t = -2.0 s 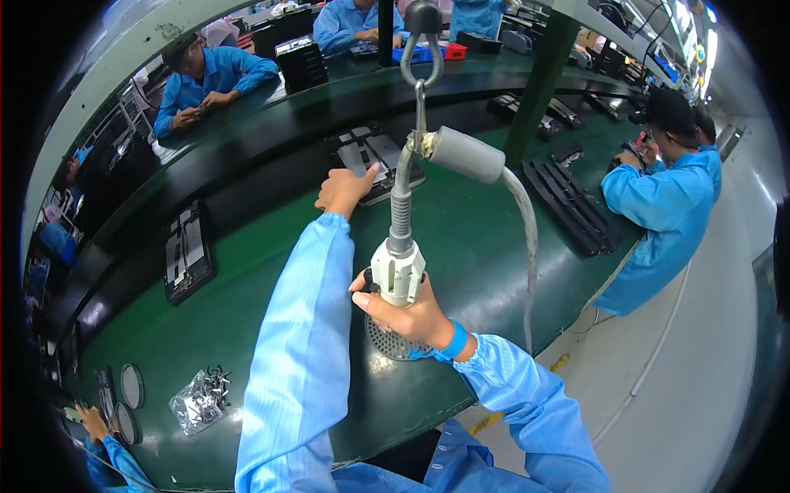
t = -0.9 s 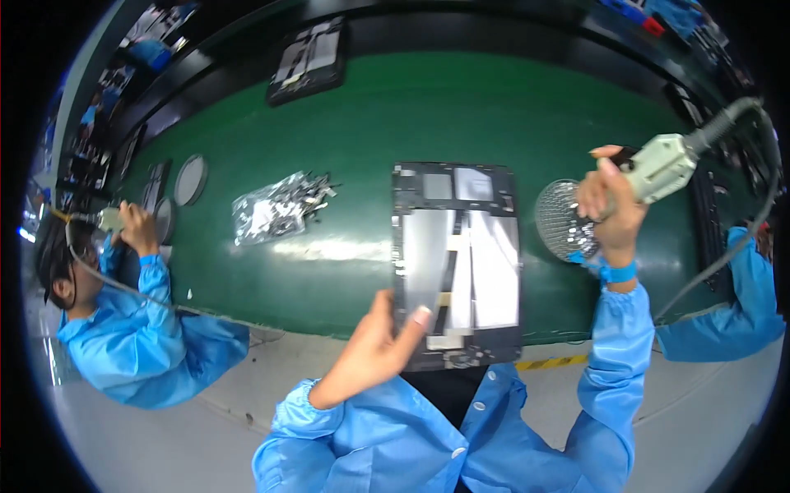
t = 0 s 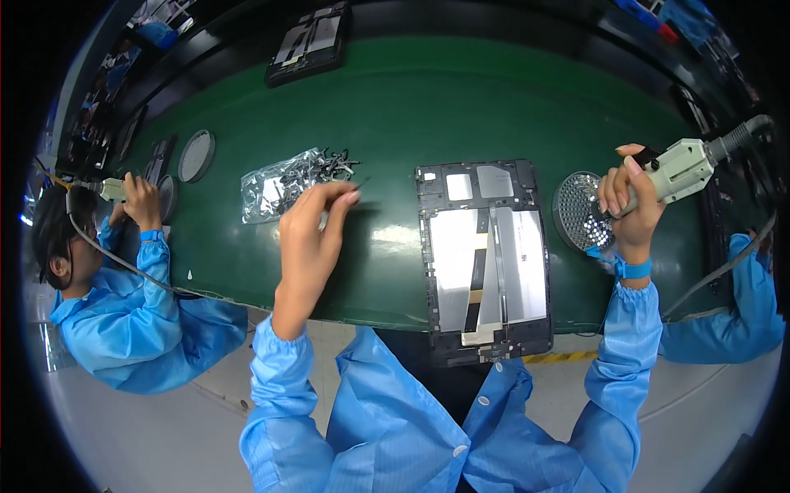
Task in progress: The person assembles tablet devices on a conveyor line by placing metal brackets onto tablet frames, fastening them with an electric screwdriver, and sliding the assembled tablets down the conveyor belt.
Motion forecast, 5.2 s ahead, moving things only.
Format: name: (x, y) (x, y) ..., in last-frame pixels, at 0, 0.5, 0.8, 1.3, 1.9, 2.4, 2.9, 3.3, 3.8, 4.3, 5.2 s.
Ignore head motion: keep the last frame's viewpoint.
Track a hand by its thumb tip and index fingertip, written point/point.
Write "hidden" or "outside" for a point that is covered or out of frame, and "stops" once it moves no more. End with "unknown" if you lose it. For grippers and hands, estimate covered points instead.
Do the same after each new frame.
white electric screwdriver: (670, 174) (673, 173) (672, 176) (575, 107) (505, 102) (492, 96) (477, 84) (471, 82) (466, 79) (568, 75) (657, 176)
black open tablet frame: (484, 261) (484, 261) (485, 262) (510, 289) (500, 289) (491, 286) (484, 285) (482, 283) (481, 282) (482, 268) (430, 30)
small metal bracket: (362, 184) (430, 165) (433, 166) (459, 192) (456, 193) (449, 190) (441, 187) (437, 186) (428, 180) hidden hidden
left hand: (351, 194)/(346, 189) (422, 168)/(419, 164) (424, 170)/(426, 169) (450, 192)/(454, 192) (444, 193)/(449, 194) (437, 189)/(441, 192) (428, 188)/(441, 183) (427, 183)/(431, 189) (416, 179)/(418, 185) (461, 380)/(452, 308) (420, 56)/(417, 36)
right hand: (634, 161)/(620, 147) (632, 161)/(618, 148) (632, 164)/(619, 150) (495, 114)/(486, 121) (450, 111)/(423, 117) (445, 105)/(417, 111) (428, 95)/(424, 129) (418, 94)/(430, 133) (405, 92)/(408, 119) (482, 81)/(474, 95) (610, 169)/(592, 161)

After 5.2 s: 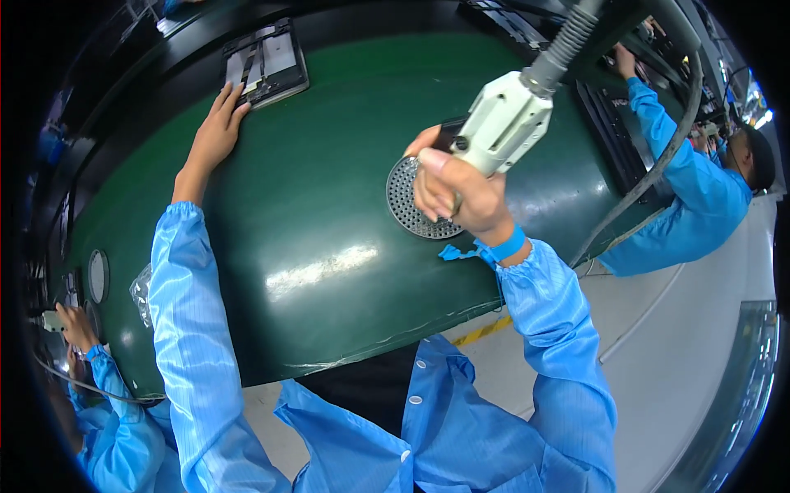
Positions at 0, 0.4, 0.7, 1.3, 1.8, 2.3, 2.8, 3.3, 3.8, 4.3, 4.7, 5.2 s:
white electric screwdriver: (500, 129) (493, 130) (493, 134) (492, 140) (491, 138) (499, 96) (586, 91) (613, 99) (531, 104) (487, 98) (497, 102) (470, 116)
black open tablet frame: (265, 65) (210, 85) stops
left hand: (249, 105)/(244, 84) (271, 175)/(271, 148) (274, 209)/(277, 188) stops
right hand: (431, 151)/(410, 151) (421, 158)/(406, 158) (421, 158)/(405, 159) (422, 158)/(402, 157) (421, 158)/(405, 151) (412, 121)/(395, 99) (535, 82)/(522, 64) (569, 82)/(555, 65) (469, 112)/(456, 94) (417, 116)/(407, 101) (430, 119)/(419, 103) (399, 146)/(393, 129)

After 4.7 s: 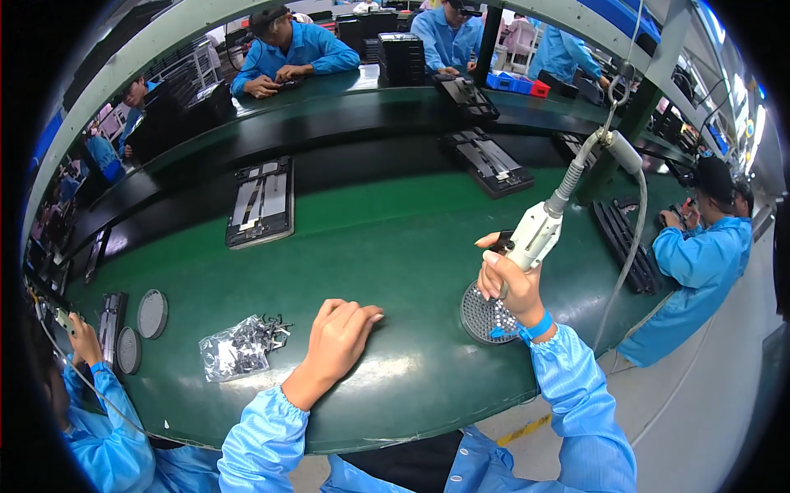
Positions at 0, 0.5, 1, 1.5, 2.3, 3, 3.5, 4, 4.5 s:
white electric screwdriver: (531, 240) (515, 251) (490, 249) (494, 252) (525, 242) (548, 234) stops
black open tablet frame: (486, 161) (486, 161) (450, 154) (422, 146) (430, 378) stops
small metal bracket: hidden hidden hidden hidden hidden (305, 275) (363, 287) (382, 303) (382, 306)
left hand: (380, 319)/(379, 312) (392, 271)/(382, 251) (430, 161)/(414, 161) (418, 152)/(397, 148) (321, 362)/(309, 360) (301, 281)/(302, 278) (361, 298)/(359, 288) (372, 310)/(373, 305) (374, 308)/(374, 304)
right hand: (490, 254)/(483, 244) (474, 272)/(469, 261) (466, 260)/(464, 239) (469, 265)/(467, 249) unknown

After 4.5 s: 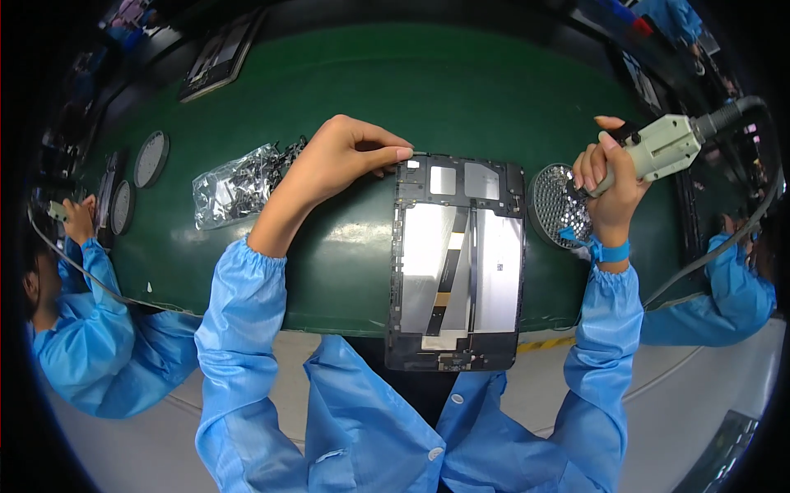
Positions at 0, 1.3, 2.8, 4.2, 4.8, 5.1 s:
white electric screwdriver: (655, 150) (498, 106) (462, 95) (679, 157) (651, 176) (657, 182)
black open tablet frame: (456, 261) (451, 298) (442, 295) (463, 129) (447, 23) (400, 13)
small metal bracket: (418, 153) (424, 197) (424, 195) hidden hidden hidden
left hand: (407, 151)/(408, 149) (411, 198)/(420, 196) (410, 198)/(420, 195) (423, 206)/(414, 147) (418, 68)/(415, 40) (410, 157)/(420, 145)
right hand: (607, 137)/(598, 118) (433, 117)/(402, 113) (397, 104)/(400, 140) (638, 143)/(624, 122) (602, 176)/(584, 159) (606, 179)/(590, 164)

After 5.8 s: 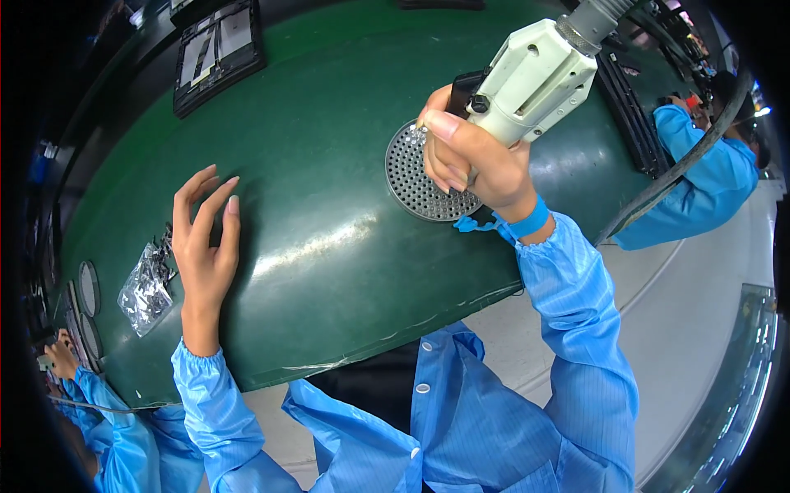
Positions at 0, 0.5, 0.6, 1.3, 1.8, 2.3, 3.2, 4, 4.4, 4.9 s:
white electric screwdriver: (528, 89) (510, 85) (524, 78) (500, 70) (502, 85) (528, 70) (514, 68) (518, 65) stops
black open tablet frame: (439, 4) (439, 4) (439, 4) (439, 4) outside (283, 233) (320, 266) stops
small metal bracket: hidden hidden hidden hidden hidden hidden (183, 225) (216, 176) (225, 173) (242, 178)
right hand: (436, 121)/(423, 119) (428, 114)/(400, 97) (433, 108)/(400, 90) (431, 89)/(420, 73) (439, 100)/(434, 82) (451, 90)/(437, 78) (448, 93)/(428, 76) stops

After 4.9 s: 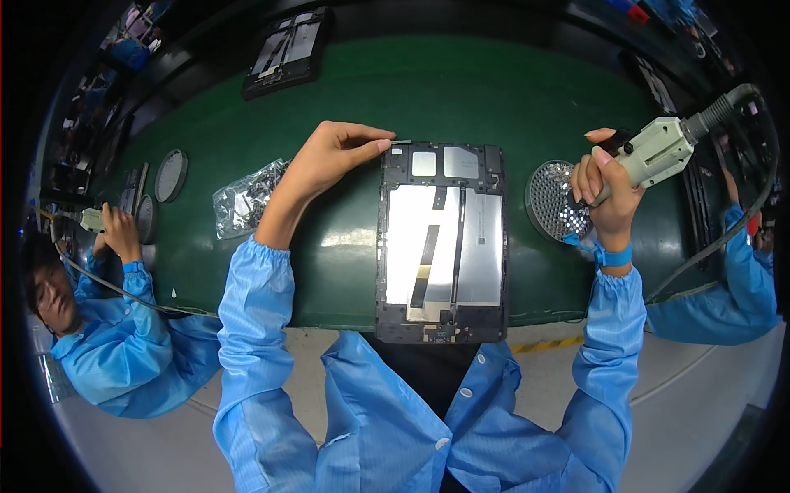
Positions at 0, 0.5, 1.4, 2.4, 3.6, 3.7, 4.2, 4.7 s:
white electric screwdriver: (649, 155) (644, 151) (490, 134) (492, 147) (680, 129) (684, 142) (699, 187) (683, 208)
black open tablet frame: (442, 242) (490, 314) (469, 313) (458, 327) (457, 264) (455, 211) (451, 11) (517, 38)
small metal bracket: (400, 142) (446, 205) (438, 216) (444, 222) hidden hidden hidden hidden
left hand: (388, 145)/(392, 136) (427, 209)/(434, 200) (422, 216)/(427, 210) (428, 224)/(433, 218) (452, 360)/(441, 294) (444, 306)/(430, 233) (434, 62)/(421, 30) (457, 185)/(467, 173)
right hand: (601, 152)/(590, 133) (531, 153)/(502, 131) (422, 146)/(403, 144) (427, 142)/(422, 178) (612, 114)/(594, 96) (631, 128)/(617, 108) (661, 169)/(651, 157) (629, 203)/(614, 190)

